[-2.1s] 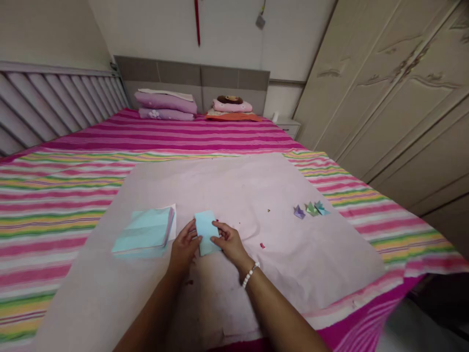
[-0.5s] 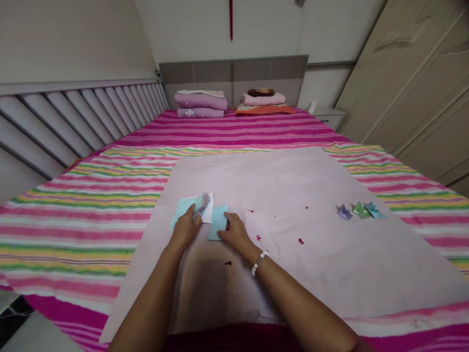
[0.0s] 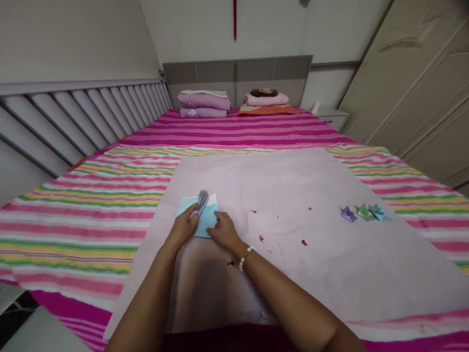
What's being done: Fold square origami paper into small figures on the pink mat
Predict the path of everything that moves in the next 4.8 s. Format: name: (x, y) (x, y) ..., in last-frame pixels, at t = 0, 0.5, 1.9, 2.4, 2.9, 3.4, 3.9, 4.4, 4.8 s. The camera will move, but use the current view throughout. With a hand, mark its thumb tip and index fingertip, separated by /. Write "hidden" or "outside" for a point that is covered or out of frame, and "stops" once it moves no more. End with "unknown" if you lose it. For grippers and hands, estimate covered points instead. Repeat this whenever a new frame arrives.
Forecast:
purple origami figure: (349, 214) (349, 214) (242, 228) stops
left hand: (197, 212)/(198, 203) (209, 218)/(207, 211) (241, 227)/(240, 223) (243, 231)/(241, 224) (243, 228)/(240, 222) (245, 229)/(237, 229) (245, 226)/(243, 224) (245, 225)/(243, 226) (250, 236)/(244, 219)
right hand: (208, 230)/(209, 213) (300, 212)/(296, 210) (251, 234)/(245, 234) (250, 232)/(250, 225) (255, 233)/(251, 222) (255, 230)/(254, 225) (256, 229)/(251, 223) (251, 232)/(253, 225) (253, 232)/(254, 229)

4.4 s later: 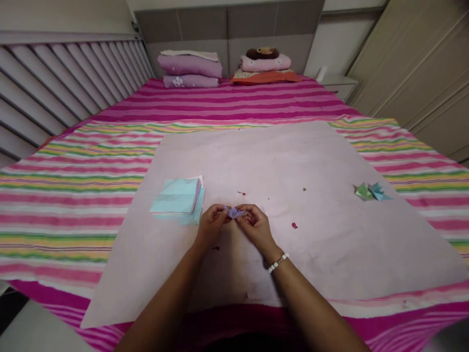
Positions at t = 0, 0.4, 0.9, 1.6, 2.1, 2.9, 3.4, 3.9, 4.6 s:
left hand: (229, 210)/(229, 210) (235, 221)/(230, 203) (232, 215)/(229, 212) stops

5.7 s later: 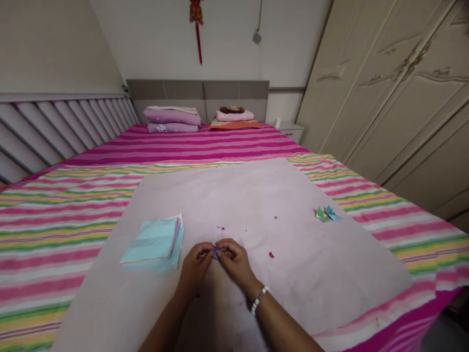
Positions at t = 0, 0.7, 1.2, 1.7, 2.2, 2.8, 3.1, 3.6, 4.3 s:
purple origami figure: (215, 251) (217, 248) (217, 249) (216, 249) (216, 244) (219, 242) (218, 239) (212, 248) (214, 247)
left hand: (213, 251)/(213, 248) (216, 254)/(213, 246) (216, 251)/(215, 246) (217, 253)/(216, 247) (212, 250)/(210, 239) (219, 249)/(218, 240) (213, 244)/(212, 239) (216, 251)/(212, 240) (213, 250)/(216, 242)
right hand: (218, 252)/(215, 249) (221, 250)/(220, 243) (220, 251)/(219, 245) (220, 251)/(218, 245) (222, 247)/(223, 244) (225, 243)/(224, 243) (223, 244)/(223, 242) (220, 249)/(219, 247) (217, 251)/(218, 244)

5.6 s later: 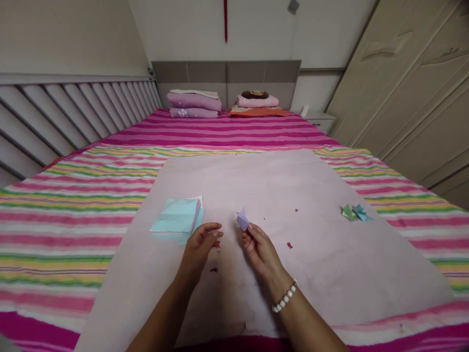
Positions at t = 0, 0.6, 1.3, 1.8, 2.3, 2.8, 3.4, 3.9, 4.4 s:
purple origami figure: (243, 221) (236, 232) (237, 236) (233, 244) (232, 241) (232, 240) (231, 225) stops
left hand: (217, 230)/(218, 226) (235, 242)/(230, 229) (233, 246)/(228, 231) (229, 243)/(231, 234) (229, 245)/(234, 236) (228, 240)/(234, 242) (229, 226)/(232, 220) (226, 227)/(228, 223) (228, 228)/(230, 226)
right hand: (246, 225)/(247, 226) (239, 240)/(240, 236) (244, 244)/(246, 238) (246, 251)/(241, 246) (247, 252)/(236, 250) (240, 246)/(233, 244) (238, 229)/(235, 227) stops

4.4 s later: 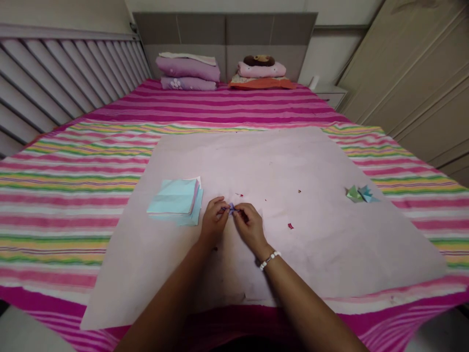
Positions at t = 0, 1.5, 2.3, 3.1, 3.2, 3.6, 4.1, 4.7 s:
left hand: (228, 209)/(230, 208) (228, 213)/(232, 209) (228, 213)/(233, 210) (230, 212)/(234, 210) (229, 212)/(234, 210) (228, 212)/(232, 209) (225, 210)/(228, 208) (230, 212)/(226, 196)

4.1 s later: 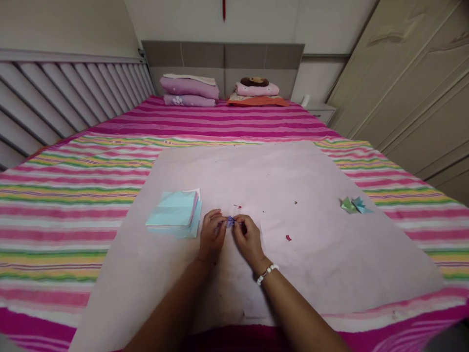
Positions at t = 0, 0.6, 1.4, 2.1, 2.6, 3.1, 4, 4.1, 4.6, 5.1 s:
left hand: (224, 222)/(227, 219) (229, 224)/(225, 208) (225, 225)/(227, 210) (227, 223)/(229, 214) (225, 223)/(227, 214) (228, 224)/(229, 216) (224, 221)/(225, 215) (224, 222)/(226, 214) (226, 224)/(227, 212) (229, 226)/(223, 207)
right hand: (237, 224)/(234, 221) (238, 223)/(233, 224) (234, 221)/(230, 221) (231, 219)/(230, 220) (231, 223)/(227, 221) (233, 221)/(231, 225) (236, 234)/(228, 227) (237, 235)/(227, 225) (238, 229)/(230, 219) (236, 220)/(235, 206)

